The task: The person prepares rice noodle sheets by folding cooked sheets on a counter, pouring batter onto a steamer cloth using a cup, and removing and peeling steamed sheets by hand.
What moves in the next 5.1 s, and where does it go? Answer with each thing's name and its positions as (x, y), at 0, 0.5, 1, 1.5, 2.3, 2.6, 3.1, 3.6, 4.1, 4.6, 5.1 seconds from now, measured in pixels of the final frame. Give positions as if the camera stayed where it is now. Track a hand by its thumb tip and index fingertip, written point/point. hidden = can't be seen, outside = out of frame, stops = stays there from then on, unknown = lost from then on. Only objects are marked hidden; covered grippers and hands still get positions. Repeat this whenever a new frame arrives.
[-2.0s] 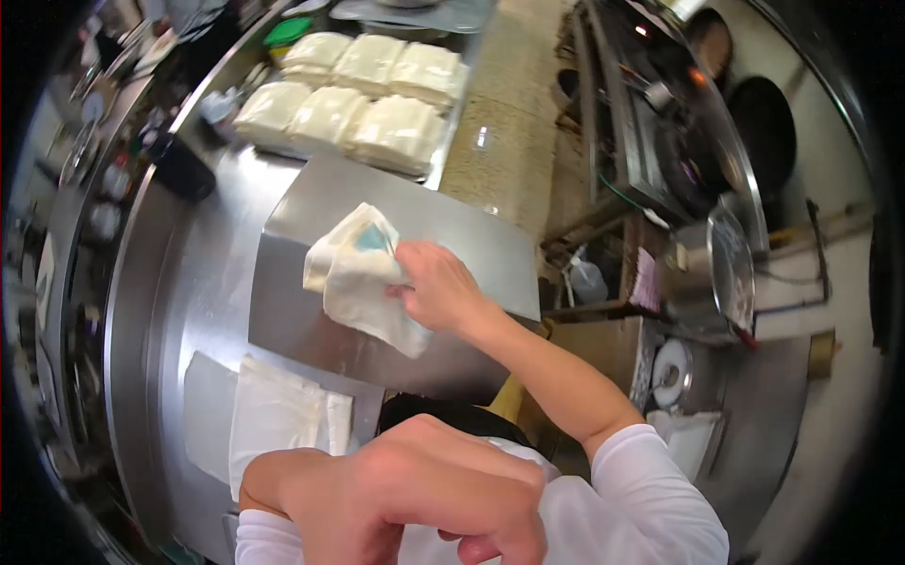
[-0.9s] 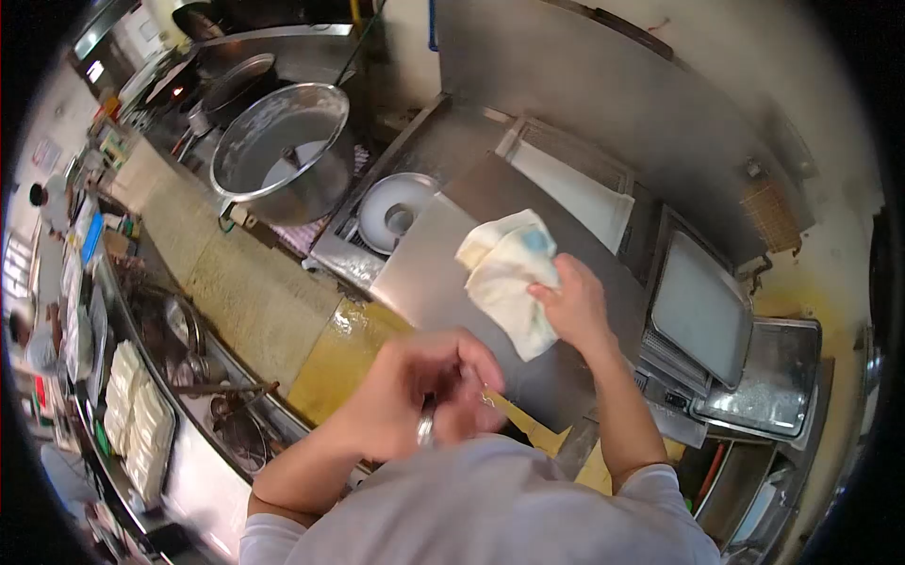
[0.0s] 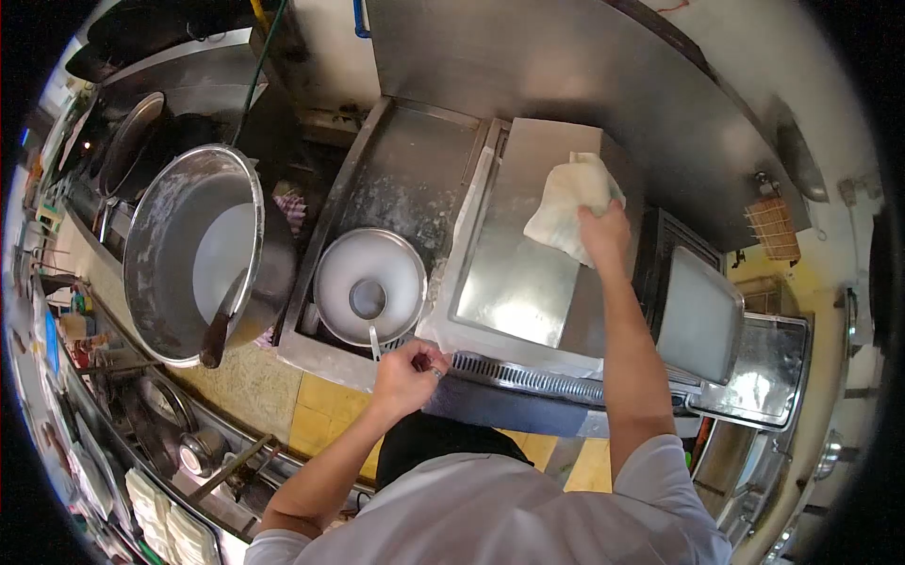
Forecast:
large white steamer cloth: outside outside outside outside outside outside outside outside (512, 532) (657, 484) (764, 366)
left hand: (444, 359)/(437, 360) (446, 354)/(442, 353) (461, 386)/(452, 385) (469, 508)/(460, 505) outside outside outside outside outside (698, 519)/(703, 523) (751, 362)/(754, 356)
right hand: (583, 207)/(606, 208) (570, 211)/(594, 210) (558, 300)/(573, 283) (483, 509)/(475, 496) outside outside outside (404, 555)/(405, 558) (581, 519)/(569, 512) (688, 445)/(693, 442) (773, 383)/(776, 376)

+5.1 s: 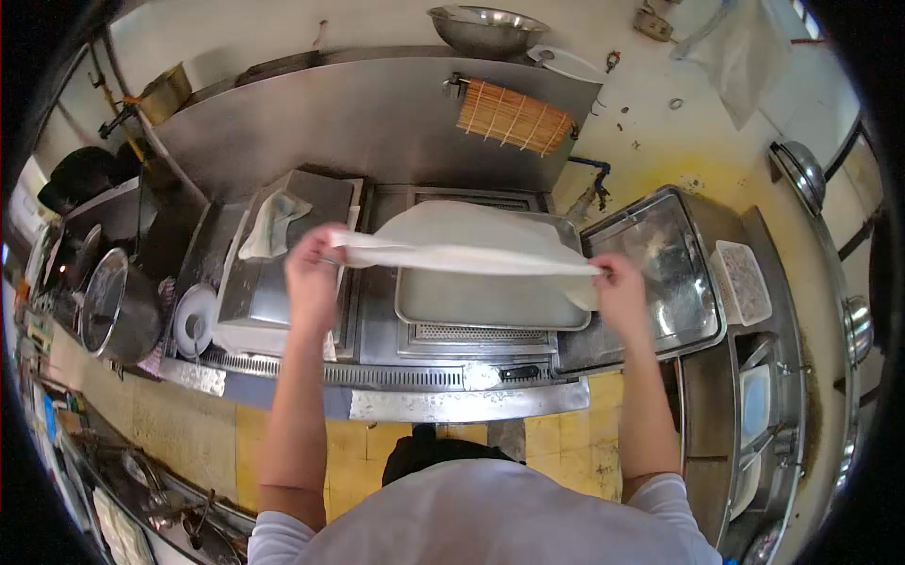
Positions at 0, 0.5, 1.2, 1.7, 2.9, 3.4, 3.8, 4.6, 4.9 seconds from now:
large white steamer cloth: (464, 247) (464, 230) (493, 176) (554, 216) (532, 239) (511, 266) (558, 227) (533, 235) (517, 238)
left hand: (341, 241)/(344, 233) (424, 307)/(426, 300) (498, 246)/(509, 237) (498, 244)/(516, 233) (438, 249)/(454, 231) (429, 288)/(431, 286) (494, 251)/(506, 241) (435, 258)/(452, 237) (403, 232)/(415, 210)
right hand: (595, 277)/(594, 264) (510, 310)/(507, 290) (492, 262)/(483, 260) (518, 258)/(508, 251) (546, 280)/(539, 269) (548, 301)/(545, 293) (504, 266)/(499, 261) (539, 278)/(532, 266) (545, 287)/(539, 284)

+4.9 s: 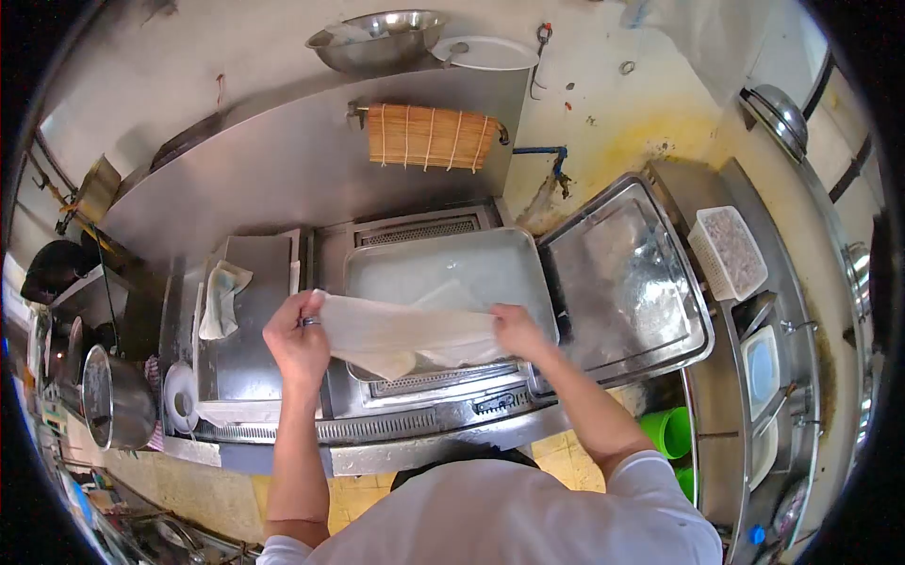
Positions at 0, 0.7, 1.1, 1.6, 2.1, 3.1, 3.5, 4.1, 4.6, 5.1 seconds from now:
large white steamer cloth: (410, 332) (431, 337) (404, 352) (430, 343) (414, 346) (414, 356) (426, 344) (421, 335) (411, 341) (405, 337)
left hand: (310, 323)/(315, 297) (325, 326)/(316, 326) (477, 317)/(476, 293) (348, 322)/(351, 303) (344, 324)/(345, 315) (417, 328)/(433, 313) (390, 353)/(382, 353) (368, 309)/(378, 290) (309, 316)/(313, 306) (356, 316)/(373, 291)
right hand: (497, 322)/(491, 318) (543, 303)/(538, 301) (488, 301)/(475, 270) (515, 328)/(511, 322) (490, 331)/(489, 325) (430, 335)/(420, 331) (481, 351)/(485, 350) (480, 337)/(479, 333) (512, 330)/(514, 331) (445, 333)/(442, 330)

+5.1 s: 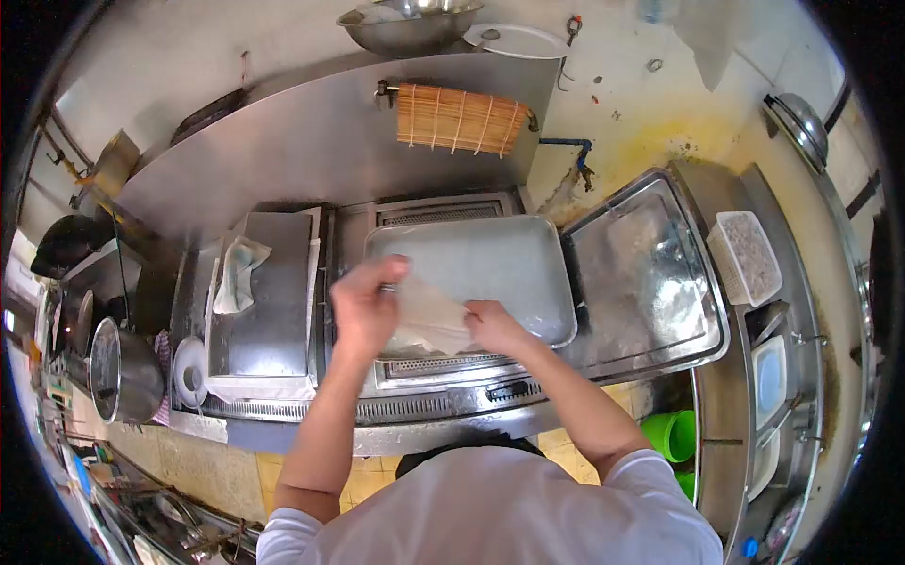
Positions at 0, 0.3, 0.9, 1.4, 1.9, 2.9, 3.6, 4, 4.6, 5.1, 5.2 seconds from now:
large white steamer cloth: (427, 316) (428, 324) (455, 321) (471, 325) (451, 322) (438, 313) (453, 331) (475, 324) (455, 324) (478, 323) (485, 314)
left hand: (380, 292)/(399, 267) (336, 297)/(334, 299) (458, 236)/(480, 221) (446, 274)/(469, 258) (425, 270)/(446, 249) (346, 294)/(355, 271) (455, 295)/(454, 290) (492, 342)/(480, 358) (424, 322)/(422, 309) (472, 316)/(470, 317) (459, 325)/(458, 324)
right hand: (466, 316)/(462, 313) (518, 310)/(516, 312) (464, 273)/(449, 265) (461, 284)/(445, 275) (455, 297)/(444, 286) (523, 315)/(517, 312) (455, 313)/(454, 305) (526, 267)/(527, 275) (496, 271)/(494, 270) (508, 265)/(508, 262) (532, 251)/(533, 251)

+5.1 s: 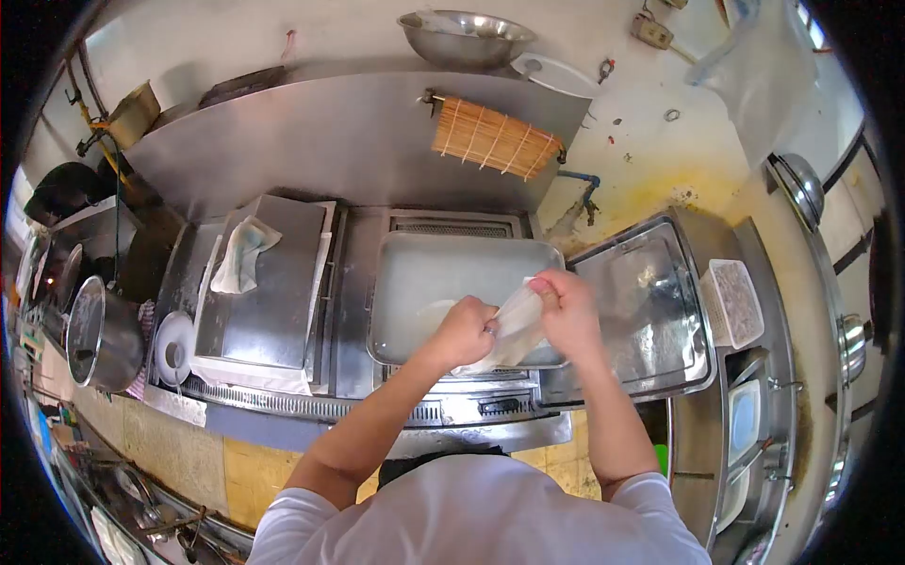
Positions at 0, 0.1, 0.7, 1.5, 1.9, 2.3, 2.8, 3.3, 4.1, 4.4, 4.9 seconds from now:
large white steamer cloth: (509, 332) (516, 325) (527, 330) (544, 289) (520, 289) (478, 275) (466, 293) (459, 317) hidden hidden hidden
left hand: (491, 327)/(488, 328) (475, 335)/(473, 334) (423, 339)/(422, 318) (388, 261)/(405, 243) (290, 254)/(298, 256) (407, 217)/(399, 207) (395, 343)/(399, 337) (412, 438)/(404, 425) outside outside outside
right hand: (538, 282)/(538, 280) (562, 273)/(561, 272) (578, 271)/(577, 270) (689, 246)/(681, 248) (693, 289)/(689, 293) (569, 239)/(572, 228) (540, 355)/(540, 348) (450, 414)/(448, 396) outside outside outside

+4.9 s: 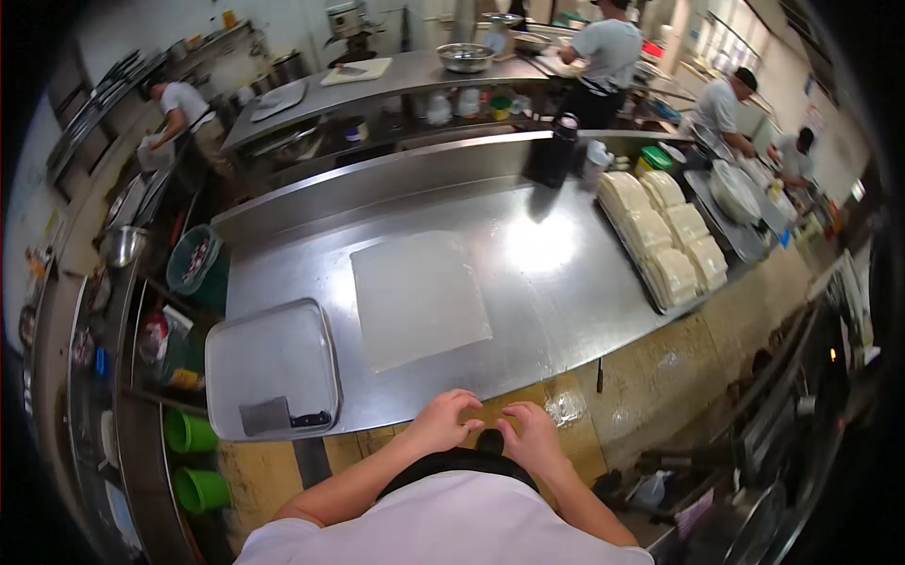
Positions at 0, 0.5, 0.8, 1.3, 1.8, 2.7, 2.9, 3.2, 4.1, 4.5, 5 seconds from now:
translucent rice noodle sheet: (420, 299) (420, 299) (421, 306) (423, 310) (423, 311) (417, 304) (419, 307) (423, 312) (421, 314) (420, 317) (424, 328)
left hand: (481, 422)/(477, 408) (370, 304)/(363, 307) (354, 249)/(349, 254) (360, 252)/(353, 253) (362, 248)/(355, 249) (360, 249)/(359, 250) (359, 245)/(355, 249) (358, 248)/(354, 251) (351, 266)/(350, 263) (358, 309)/(354, 305) (347, 295)/(344, 292)
right hand: (503, 423)/(509, 412) (492, 353)/(493, 342) (455, 333)/(457, 325) (449, 317)/(452, 310) (462, 312)/(463, 304) (380, 236)/(374, 234) (398, 238)/(395, 245) (439, 232)/(434, 235) (458, 244)/(461, 246) (439, 286)/(439, 270) (420, 291)/(432, 266)

